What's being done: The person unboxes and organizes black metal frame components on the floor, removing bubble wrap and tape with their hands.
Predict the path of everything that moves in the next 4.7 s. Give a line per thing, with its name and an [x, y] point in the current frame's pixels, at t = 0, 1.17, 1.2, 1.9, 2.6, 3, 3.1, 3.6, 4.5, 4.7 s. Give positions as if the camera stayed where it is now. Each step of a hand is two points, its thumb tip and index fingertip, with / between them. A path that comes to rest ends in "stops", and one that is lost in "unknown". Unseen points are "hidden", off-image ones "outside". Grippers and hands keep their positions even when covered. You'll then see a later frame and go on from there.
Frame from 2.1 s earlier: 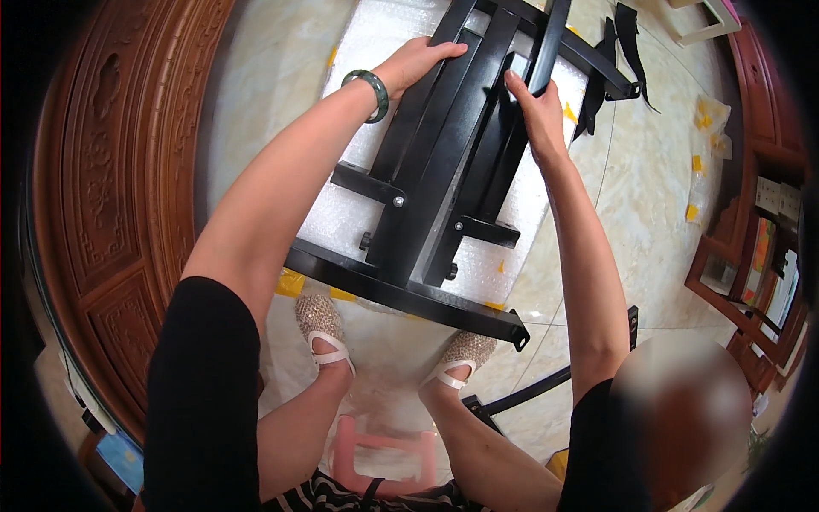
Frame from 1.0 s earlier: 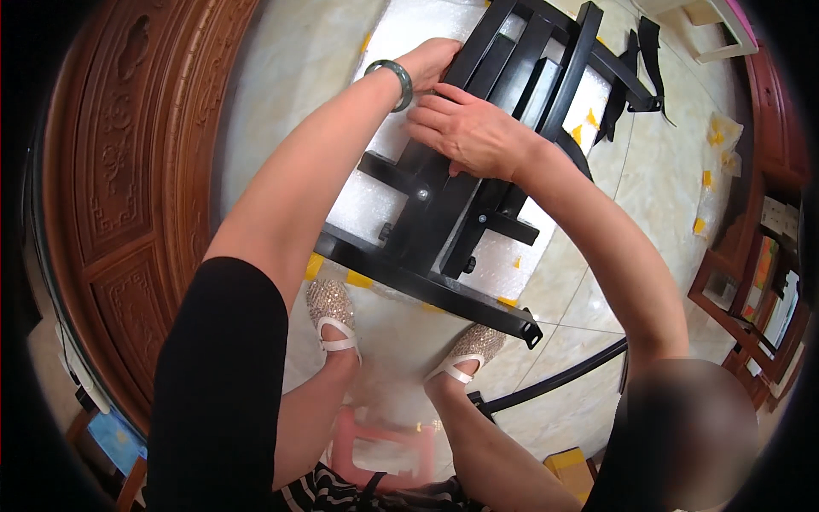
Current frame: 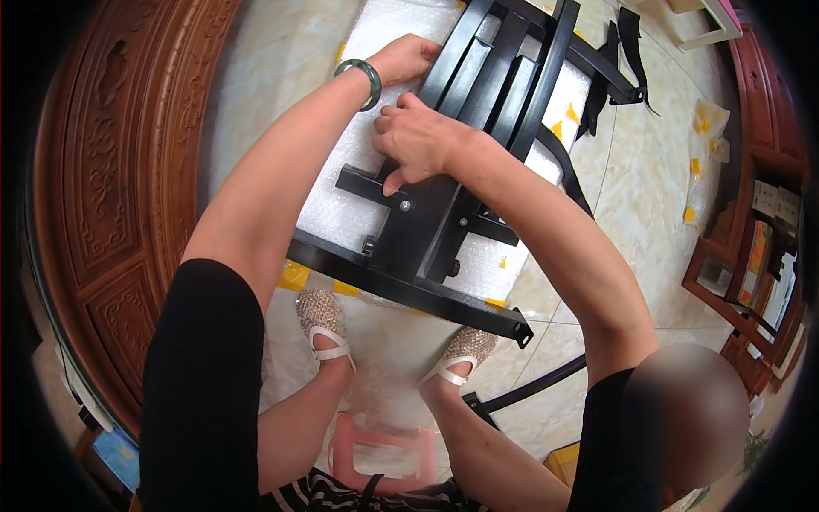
black fabric strap: [553, 143] [555, 144] [555, 144] [554, 121] [540, 114] [523, 162] [524, 179] [513, 193] [519, 198] [535, 187]
left hand: [438, 66]/[454, 62] [443, 45]/[452, 60] [443, 44]/[454, 61] [382, 78]/[384, 74] [397, 93]/[394, 91] [400, 86]/[398, 85] [403, 87]/[401, 85] [392, 125]/[363, 148] [391, 140]/[373, 143] [379, 126]/[361, 123]
right hand: [391, 188]/[396, 152] [395, 195]/[397, 161] [395, 196]/[397, 162] [384, 192]/[404, 159] [536, 115]/[546, 104] [526, 165]/[530, 166] [524, 180]/[527, 181] [507, 158]/[512, 186] [501, 192]/[517, 194] [559, 197]/[567, 192]

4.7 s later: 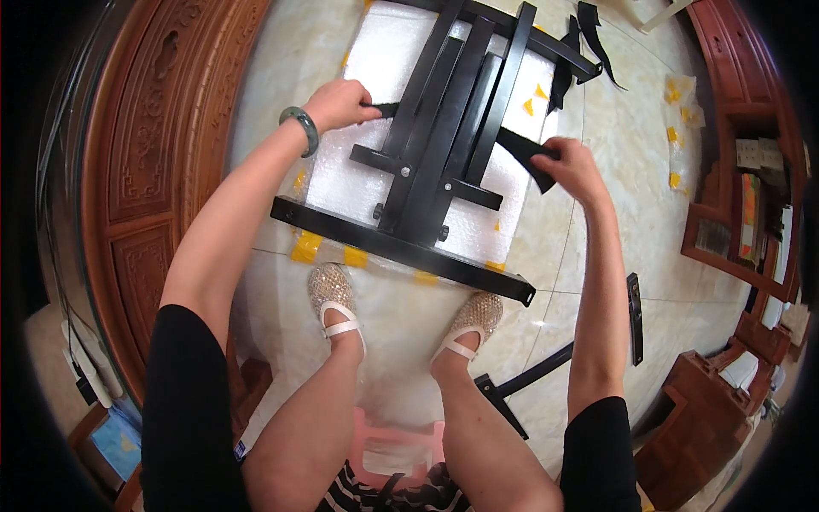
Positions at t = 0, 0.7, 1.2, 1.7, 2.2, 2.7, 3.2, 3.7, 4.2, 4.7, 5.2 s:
black fabric strap: [508, 141] [431, 120] [439, 117] [437, 116] [446, 91] [441, 111] [451, 121] [439, 101] [448, 115] [433, 106] [436, 103]
left hand: [378, 113]/[363, 113] [446, 136]/[439, 110] [436, 124]/[435, 115] [431, 120]/[432, 109] [406, 129]/[408, 124] [414, 99]/[411, 108] [439, 127]/[427, 115] [417, 110]/[414, 112] [411, 105]/[417, 108] [418, 107]/[427, 103] [422, 106]/[436, 103]
right hand: [535, 157]/[543, 154] [434, 112]/[442, 100] [447, 94]/[446, 89] [433, 104]/[439, 98] [466, 83]/[472, 87] [457, 121]/[452, 131] [450, 121]/[445, 129] [457, 101]/[459, 113] [432, 128]/[440, 137] [445, 88]/[457, 100] [438, 90]/[444, 94]

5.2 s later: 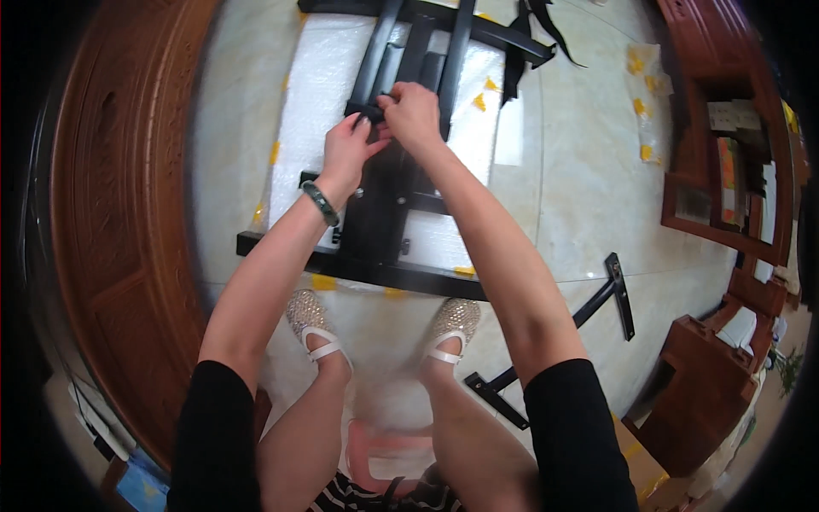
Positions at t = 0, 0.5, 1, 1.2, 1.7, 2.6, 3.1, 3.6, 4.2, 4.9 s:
left hand: [362, 120]/[376, 114] [350, 146]/[346, 148] [356, 132]/[346, 144] [362, 115]/[371, 130] [356, 107]/[377, 122] [362, 107]/[371, 120] [383, 116]/[380, 110] [371, 114]/[369, 107] [365, 115]/[361, 114] [372, 127]/[372, 104]
right hand: [376, 100]/[384, 103] [393, 84]/[400, 84] [389, 108]/[399, 105] [394, 116]/[400, 114] [392, 87]/[388, 94] [396, 96]/[396, 100] [402, 121]/[403, 118] [359, 111]/[361, 104] [380, 101]/[384, 100] [382, 108]/[380, 105]

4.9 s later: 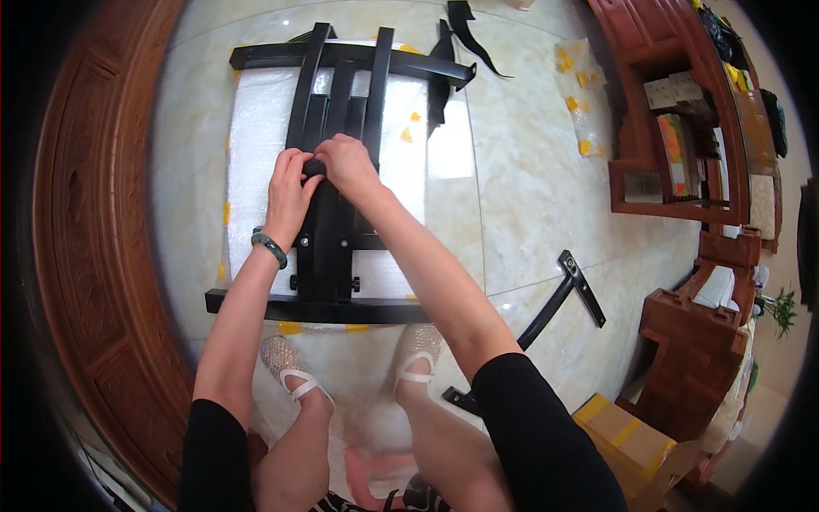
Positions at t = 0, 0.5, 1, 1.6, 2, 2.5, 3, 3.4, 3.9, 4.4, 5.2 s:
black fabric strap: [315, 166] [343, 165] [347, 170] [346, 169] [330, 167] [335, 171] [340, 167] stops
left hand: [316, 176]/[312, 155] [313, 171]/[313, 150] [309, 174]/[309, 152] [315, 171]/[317, 136] [318, 168]/[319, 133] [325, 164]/[322, 156] [323, 174]/[322, 149] [399, 315]/[428, 282] [363, 358]/[391, 332] [359, 324]/[388, 295] [330, 344]/[350, 328]
right hand: [323, 156]/[321, 154] [432, 145]/[432, 140] [557, 181]/[560, 180] [509, 176]/[509, 173] [336, 174]/[335, 161] [344, 174]/[338, 162] [485, 186]/[485, 178] [555, 185]/[565, 178] [560, 159]/[576, 146] [566, 163]/[571, 165] [572, 165]/[582, 154]

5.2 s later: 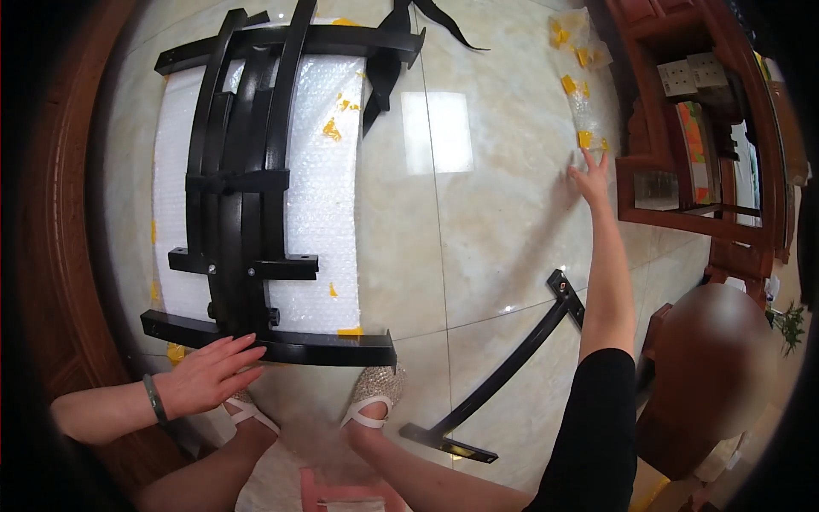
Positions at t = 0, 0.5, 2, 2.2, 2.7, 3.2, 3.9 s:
bubble wrap strip with yellow tape: [578, 87] [558, 123] [355, 341] [336, 368] [302, 397] [308, 406] [327, 411]
left hand: [238, 387]/[258, 372] [244, 389]/[268, 376] [330, 296]/[330, 254] [301, 308]/[298, 254] [254, 285]/[267, 269] [236, 301]/[255, 291] [255, 308]/[271, 294]
right hand: [567, 165]/[580, 152] [545, 205]/[550, 198] [377, 378]/[398, 348] [390, 370]/[402, 354] [413, 368]/[417, 362] [441, 393]/[445, 394] [455, 401]/[451, 403]

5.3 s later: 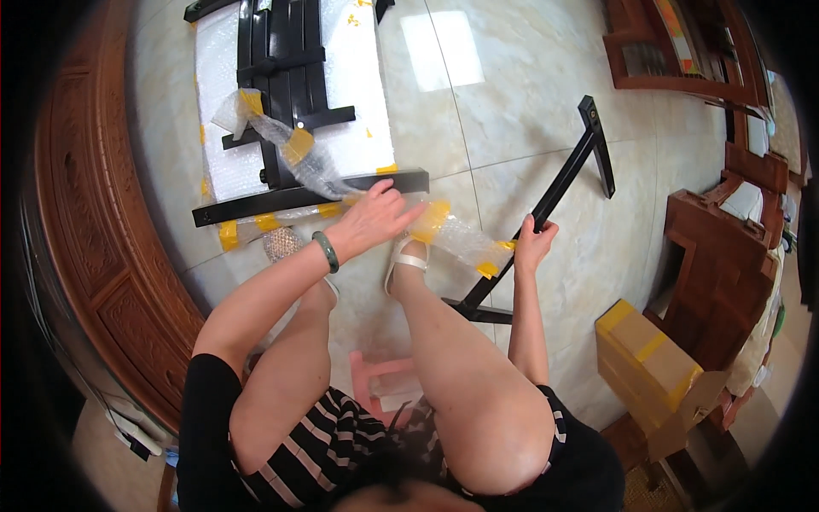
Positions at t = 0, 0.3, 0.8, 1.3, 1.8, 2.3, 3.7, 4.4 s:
bubble wrap strip with yellow tape: [356, 192] [322, 239] [297, 275] [283, 267] [282, 278] [285, 280] [292, 286] [258, 393]
black H-shaped metal leg: [534, 225] [551, 201] [448, 82] [265, 113] [232, 150] [245, 143] [210, 139] [207, 120]
left hand: [397, 216]/[429, 205] [381, 255]/[391, 251] [265, 292]/[269, 277] [255, 285]/[259, 277] [259, 292]/[262, 279] [259, 295]/[263, 283] [268, 301]/[271, 290] [221, 384]/[223, 379]
right hand: [535, 217]/[546, 224] [549, 197]/[560, 201] [509, 141]/[526, 128] [353, 129]/[350, 101] [312, 153]/[305, 132] [310, 149]/[303, 130] [276, 144]/[271, 122] [224, 104]/[237, 81]

